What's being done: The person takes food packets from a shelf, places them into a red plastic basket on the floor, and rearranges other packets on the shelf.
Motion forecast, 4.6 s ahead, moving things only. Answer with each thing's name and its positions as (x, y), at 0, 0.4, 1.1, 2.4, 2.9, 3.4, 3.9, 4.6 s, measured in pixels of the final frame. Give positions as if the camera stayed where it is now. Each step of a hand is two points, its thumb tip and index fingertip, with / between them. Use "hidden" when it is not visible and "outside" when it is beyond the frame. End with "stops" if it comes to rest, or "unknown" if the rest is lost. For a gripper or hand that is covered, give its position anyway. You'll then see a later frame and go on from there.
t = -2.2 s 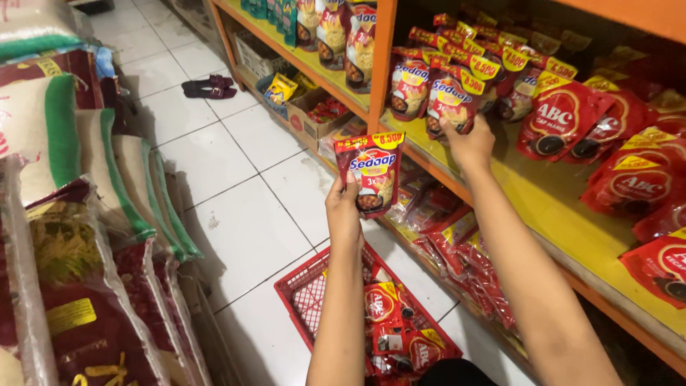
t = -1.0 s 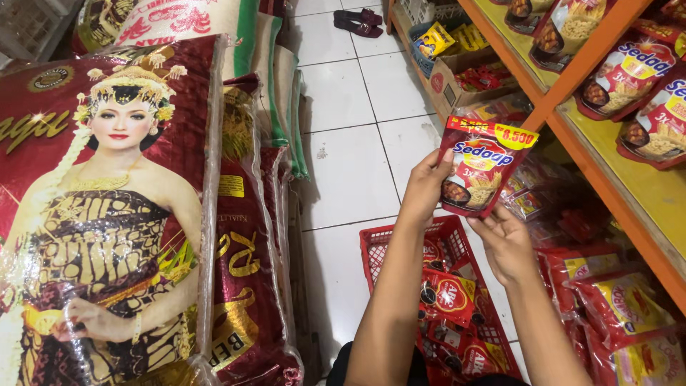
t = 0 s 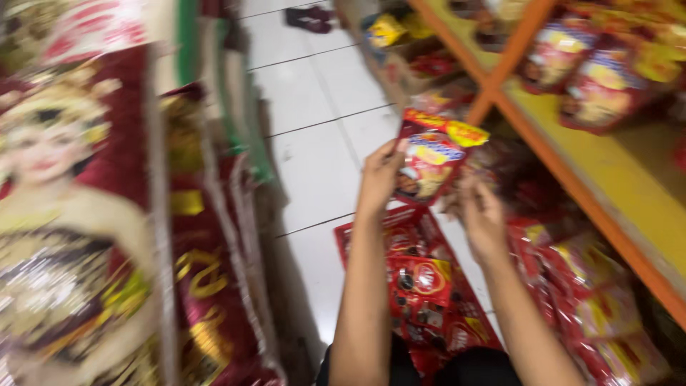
dark red Sedaap sauce pouch: (431, 159) (498, 163) (590, 72) hidden hidden hidden hidden hidden
red ABC soy sauce pouch: hidden hidden hidden hidden (401, 234) (399, 233) (388, 209) (389, 186)
red ABC soy sauce pouch: (422, 280) (422, 280) (422, 280) (422, 280) (422, 280) (422, 280) (422, 280) (392, 242)
left hand: (405, 144)/(415, 143) (471, 140)/(481, 142) (557, 118)/(564, 54) (428, 198)/(427, 187) (404, 249)/(403, 231) (403, 228)/(400, 206) (380, 204)/(375, 207) (382, 181)/(377, 179)
right hand: (463, 185)/(454, 176) (516, 177)/(502, 178) (585, 101)/(595, 97) (451, 182)/(449, 172) (430, 283)/(436, 268) (404, 239)/(401, 226) (408, 220)/(408, 217) (393, 239)/(401, 246)

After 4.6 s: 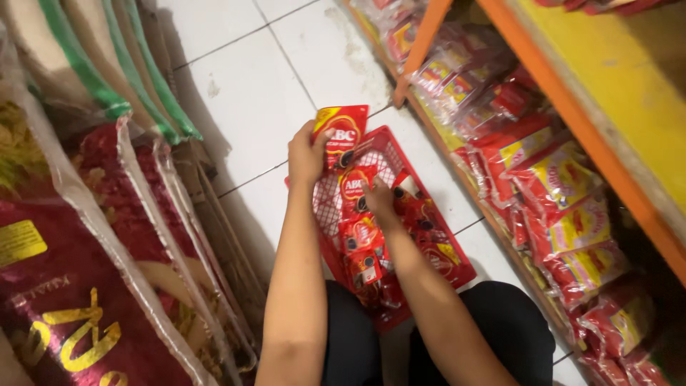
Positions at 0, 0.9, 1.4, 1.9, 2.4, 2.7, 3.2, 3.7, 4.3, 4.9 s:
red ABC soy sauce pouch: (340, 136) (417, 112) (540, 122) (540, 140) outside outside stops
red ABC soy sauce pouch: (358, 189) outside outside outside outside hidden hidden hidden hidden hidden
left hand: (330, 130)/(323, 127) (404, 116)/(399, 102) (532, 117)/(523, 102) (532, 129)/(527, 111) (521, 112)/(524, 83) (494, 106)/(507, 93) (494, 110)/(498, 88) (365, 199)/(362, 179) (397, 202)/(403, 176) (404, 197)/(408, 183)
right hand: (360, 182)/(369, 187) outside outside (674, 120)/outside outside outside outside (390, 231)/(391, 214) (432, 217)/(443, 206) (426, 211)/(429, 204)

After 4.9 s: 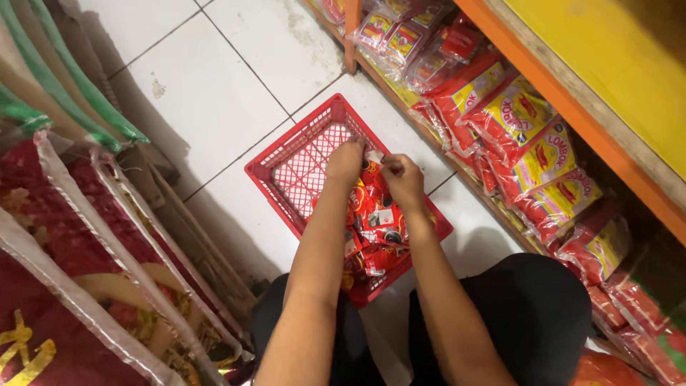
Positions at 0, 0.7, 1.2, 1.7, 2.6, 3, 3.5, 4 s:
red ABC soy sauce pouch: (372, 166) (365, 154) (343, 126) (326, 119) (334, 124) (324, 121) (343, 147) (359, 141)
red ABC soy sauce pouch: hidden hidden hidden hidden (362, 213) (348, 197) (388, 152) (399, 126)
left hand: (361, 157)/(363, 142) (338, 162)/(337, 117) (325, 128)/(324, 120) (310, 120)/(310, 115) (317, 122)/(316, 115) (307, 119)/(303, 108) (344, 117)/(352, 123) (354, 103)/(348, 110)
right hand: (382, 166)/(385, 159) (369, 145)/(370, 145) (357, 189)/(356, 155) (357, 199)/(345, 187) (382, 218)/(385, 209) (366, 191)/(370, 185) (380, 104)/(382, 83) (417, 104)/(421, 75)

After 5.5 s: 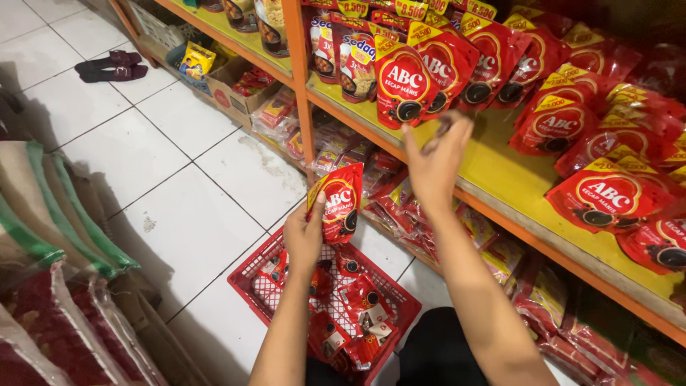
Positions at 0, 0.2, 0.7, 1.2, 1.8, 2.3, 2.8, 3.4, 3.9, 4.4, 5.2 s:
red ABC soy sauce pouch: (338, 204) (348, 200) (487, 119) (457, 102) (497, 92) (494, 93) (494, 93) hidden hidden hidden hidden
left hand: (322, 196)/(326, 200) (329, 194)/(339, 192) (428, 162)/(412, 125) (433, 148)/(421, 110) (448, 158)/(461, 111) (445, 158)/(461, 110) (441, 168)/(451, 118) (298, 280)/(294, 262) (289, 310)/(300, 298) (303, 309)/(290, 289) (305, 319)/(295, 303)
right hand: (402, 129)/(440, 116) (366, 205)/(381, 177) (515, 133)/(500, 128) (482, 107)/(474, 113) (512, 111)/(503, 110) (487, 124)/(549, 94) (453, 140)/(483, 112) (314, 269)/(312, 254) (322, 314)/(328, 278) (330, 296)/(342, 293) (332, 350)/(338, 329)

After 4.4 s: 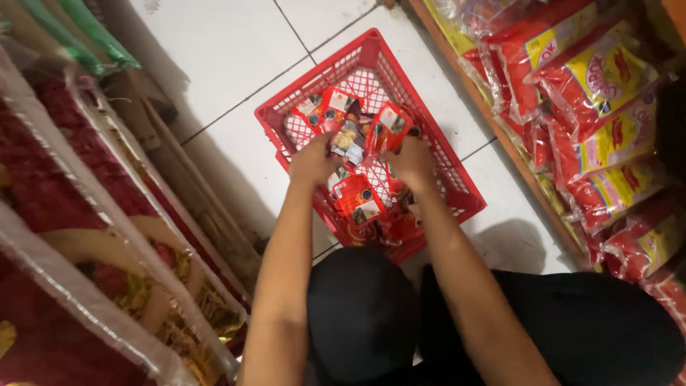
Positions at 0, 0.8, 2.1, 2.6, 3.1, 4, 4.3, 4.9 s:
red ABC soy sauce pouch: hidden hidden (382, 211) (378, 197) (390, 100) (340, 60) (303, 74) (350, 127)
red ABC soy sauce pouch: hidden hidden hidden (411, 183) (411, 179) (396, 160) (434, 150) (402, 112)
left hand: (345, 161)/(332, 131) (342, 169)/(333, 148) (397, 203)/(404, 202) (371, 182)/(375, 183) (377, 88)/(357, 91) (311, 40)/(325, 29) (273, 59)/(287, 41) (330, 123)/(335, 100)
right hand: (379, 153)/(392, 152) (362, 206)/(371, 185) (402, 208)/(432, 168) (418, 190)/(439, 176) (412, 182)/(435, 163) (401, 159)/(410, 153) (456, 122)/(447, 105) (453, 99)/(434, 95)

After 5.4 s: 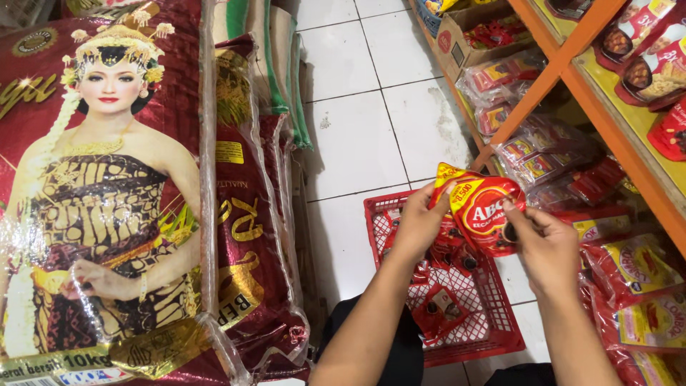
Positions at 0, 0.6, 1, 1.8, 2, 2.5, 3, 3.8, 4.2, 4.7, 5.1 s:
red ABC soy sauce pouch: (456, 198) (463, 194) hidden hidden hidden hidden hidden (444, 191) (443, 177) (596, 176) (618, 211)
red ABC soy sauce pouch: (489, 213) (503, 214) (505, 213) (464, 195) (461, 191) (454, 189) (459, 194) (480, 215) (490, 205) outside outside
left hand: (453, 189)/(460, 181) (460, 181)/(473, 183) (470, 184)/(482, 198) (428, 168)/(438, 191) (423, 167)/(434, 192) (415, 163)/(422, 191) (422, 164)/(432, 175) (432, 167)/(438, 193) (418, 169)/(427, 190) (571, 136)/(587, 151) (604, 168)/(623, 183)
right hand: (510, 213)/(506, 221) (530, 203)/(516, 211) (533, 203)/(517, 206) (500, 220)/(489, 215) (496, 226)/(490, 219) (486, 228)/(483, 228) (485, 234)/(486, 232) (509, 216)/(497, 231) (526, 208)/(519, 226) outside outside

